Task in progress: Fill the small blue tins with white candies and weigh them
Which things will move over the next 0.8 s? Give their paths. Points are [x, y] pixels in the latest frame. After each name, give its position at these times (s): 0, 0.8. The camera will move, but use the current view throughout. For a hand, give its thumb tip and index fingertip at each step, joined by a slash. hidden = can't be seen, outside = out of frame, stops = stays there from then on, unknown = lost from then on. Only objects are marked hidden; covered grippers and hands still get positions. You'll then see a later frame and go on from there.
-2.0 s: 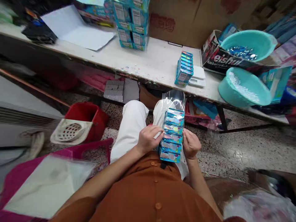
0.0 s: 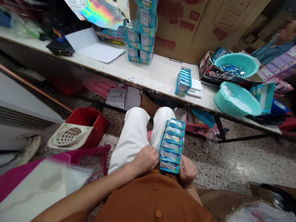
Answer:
left hand: [158, 156]/[155, 158] [159, 162]/[164, 159]
right hand: [182, 161]/[179, 155] [182, 167]/[183, 163]

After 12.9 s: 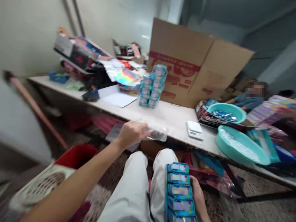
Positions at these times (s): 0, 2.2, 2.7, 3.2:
row of small blue candy boxes: [179, 194] [183, 204] stops
clear plastic bag: [155, 132] [175, 127] [179, 140] [170, 135]
left hand: [149, 131]/[143, 130] [184, 143]/[188, 141] [173, 140]/[173, 140] [176, 144]/[180, 141]
right hand: [198, 178]/[192, 174] [172, 129]/[169, 129] [170, 149]/[168, 151] [184, 145]/[183, 139]

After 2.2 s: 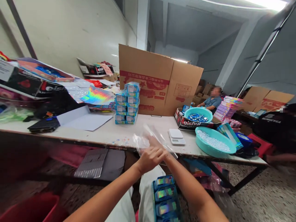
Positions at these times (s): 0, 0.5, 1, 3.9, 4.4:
row of small blue candy boxes: [166, 199] [166, 199] [166, 199] outside outside
clear plastic bag: [153, 141] [159, 153] [149, 151] [155, 166] [157, 167]
left hand: [162, 155]/[166, 152] [152, 155]/[153, 155] [156, 158]/[160, 154] [150, 188]/[149, 176] [150, 199]/[150, 183]
right hand: [150, 144]/[148, 144] [152, 166]/[150, 168] [164, 157]/[163, 151] [169, 179]/[169, 169] [169, 190]/[171, 174]

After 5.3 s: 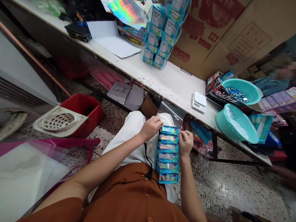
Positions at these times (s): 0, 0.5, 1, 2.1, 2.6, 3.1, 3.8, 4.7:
clear plastic bag: [171, 117] [172, 119] [172, 120] [173, 119] [171, 122] [180, 127] [177, 130] [177, 131]
left hand: [163, 125]/[164, 125] [164, 124]/[165, 124] [164, 134]/[166, 132] [159, 132]/[156, 135] [157, 137]/[155, 141] [164, 131]/[161, 137] [163, 135]/[159, 134] [160, 142]/[157, 143]
right hand: [180, 133]/[179, 132] [181, 128]/[179, 126] [183, 139]/[183, 135] [170, 140]/[170, 140] [171, 145]/[171, 148] unknown

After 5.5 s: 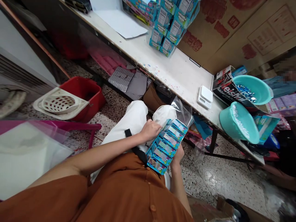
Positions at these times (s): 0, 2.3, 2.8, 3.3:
row of small blue candy boxes: [166, 146] [166, 145] [145, 115] [125, 37]
clear plastic bag: [175, 126] [168, 140] [148, 111] [127, 31]
left hand: [162, 128]/[158, 131] [152, 170]/[164, 146] [136, 128]/[144, 122] [118, 53]/[124, 55]

